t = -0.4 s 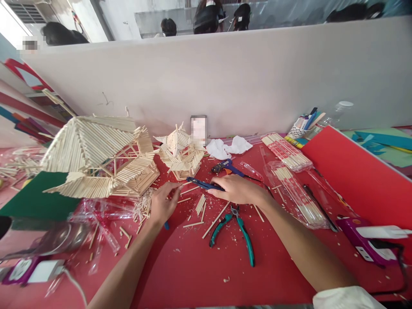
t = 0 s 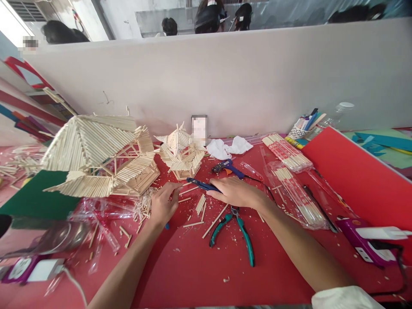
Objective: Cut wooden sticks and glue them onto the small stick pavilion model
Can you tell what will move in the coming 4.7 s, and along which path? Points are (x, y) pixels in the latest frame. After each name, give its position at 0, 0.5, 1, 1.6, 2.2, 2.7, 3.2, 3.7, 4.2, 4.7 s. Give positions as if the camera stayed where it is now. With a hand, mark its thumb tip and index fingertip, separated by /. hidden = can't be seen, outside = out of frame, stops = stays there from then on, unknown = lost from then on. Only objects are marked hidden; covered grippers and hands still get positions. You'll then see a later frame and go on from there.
blue-handled cutters: (206, 185) (205, 187) (206, 186) (243, 185) (247, 191) stops
short wooden stick: (185, 185) (186, 186) (188, 189) (185, 187) (179, 181) (178, 178) stops
left hand: (178, 189)/(183, 188) (180, 190)/(185, 189) (183, 190)/(185, 190) (181, 188)/(185, 187) (177, 183)/(180, 181) (176, 180)/(176, 175) (177, 177)/(177, 173) stops
right hand: (208, 192)/(215, 193) (209, 190)/(214, 193) (210, 188)/(218, 193) (244, 192)/(251, 185) (190, 205)/(182, 180) (186, 195)/(179, 173) (187, 192)/(182, 170) stops

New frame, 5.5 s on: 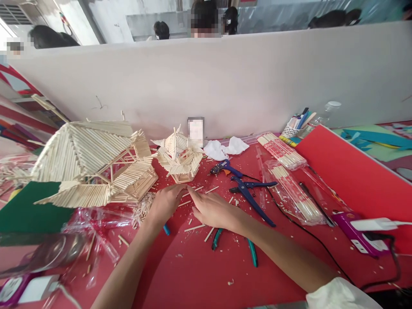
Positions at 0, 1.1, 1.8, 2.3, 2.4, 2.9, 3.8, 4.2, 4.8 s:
blue-handled cutters: (246, 190) (243, 183) (242, 177) (228, 179) (226, 176) (217, 183) (211, 190) stops
right hand: (195, 207)/(185, 185) (245, 190)/(247, 181) (240, 186)/(234, 188) (228, 190)/(223, 192) (226, 187)/(218, 184) (220, 190)/(213, 180) (210, 194)/(213, 196) stops

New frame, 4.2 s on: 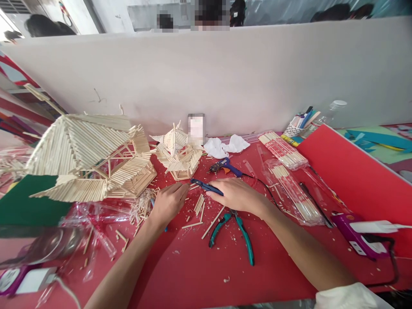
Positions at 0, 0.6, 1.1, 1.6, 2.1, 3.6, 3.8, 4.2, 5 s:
blue-handled cutters: (209, 187) (207, 188) (207, 192) (219, 185) (236, 186) (231, 195) stops
short wooden stick: (191, 183) (189, 183) (192, 189) hidden hidden hidden hidden hidden (179, 175)
left hand: (185, 189)/(187, 191) (182, 190)/(186, 192) (185, 194)/(190, 195) (183, 188)/(186, 188) (177, 178)/(179, 177) (175, 181)/(179, 180) (176, 181)/(180, 179) (175, 181)/(178, 179) (176, 177)/(181, 173)
right hand: (208, 192)/(210, 193) (206, 193)/(214, 193) (208, 195)/(216, 197) (220, 190)/(227, 187) (234, 191)/(240, 181) (193, 157)/(190, 158) (192, 158)/(190, 159) (216, 163)/(217, 164) (185, 193)/(178, 176)

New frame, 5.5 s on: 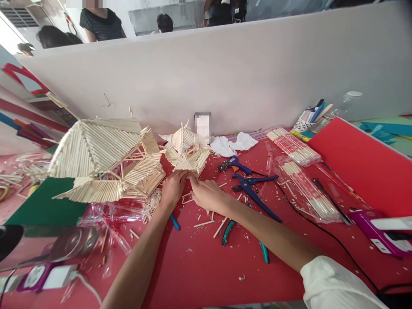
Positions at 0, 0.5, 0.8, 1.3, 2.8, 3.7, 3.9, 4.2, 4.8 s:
short wooden stick: (188, 173) (185, 176) (185, 174) (188, 175) (188, 176) (198, 184) (195, 183) (200, 187) (203, 187)
left hand: (184, 176)/(189, 172) (180, 177)/(178, 174) (182, 174)/(181, 175) (184, 174)/(182, 174) (184, 176)/(181, 173) (201, 187)/(198, 187) (196, 185)/(194, 188) (198, 183)/(197, 186) (205, 186)/(203, 190)
right hand: (195, 190)/(187, 172) (196, 190)/(186, 168) (197, 190)/(187, 169) (199, 190)/(190, 168) (200, 189)/(191, 170) (209, 211)/(197, 183) (205, 212)/(195, 184) (203, 191)/(204, 185) (206, 190)/(208, 190)

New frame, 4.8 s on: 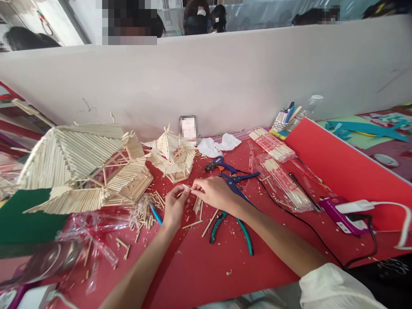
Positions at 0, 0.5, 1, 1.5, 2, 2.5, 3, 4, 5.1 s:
short wooden stick: (190, 189) (193, 186) (193, 188) (198, 185) (194, 187) (194, 187) (191, 191) stops
left hand: (191, 188)/(190, 191) (192, 189)/(190, 194) (195, 192)/(194, 195) (173, 192)/(171, 198) (182, 191)/(183, 192) (193, 189)/(190, 193) (194, 190)/(192, 192) stops
right hand: (193, 191)/(195, 191) (201, 190)/(203, 196) (195, 197)/(196, 196) (201, 191)/(205, 194) (197, 194)/(202, 198) (197, 195)/(202, 195) (238, 182)/(240, 183) (229, 166)/(230, 165) (224, 171)/(226, 173)

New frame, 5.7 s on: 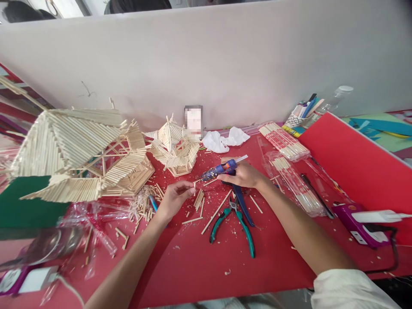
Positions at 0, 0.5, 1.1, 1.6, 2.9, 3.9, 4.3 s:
blue hot glue gun: (221, 170) (221, 170) (220, 170) (220, 172) (226, 166) (221, 184) (220, 185)
short wooden stick: (194, 186) (195, 186) (193, 185) (193, 185) (190, 186) (187, 183) (187, 183)
left hand: (197, 189)/(195, 189) (197, 189)/(195, 189) (196, 189)/(192, 189) (196, 189)/(193, 190) (193, 187)/(189, 187) (189, 183)/(187, 184) (188, 183)/(186, 184)
right hand: (217, 176)/(226, 175) (217, 177)/(225, 176) (217, 178)/(226, 177) (217, 180)/(223, 178) (221, 176)/(227, 175) (214, 194)/(224, 187) (214, 193)/(223, 188)

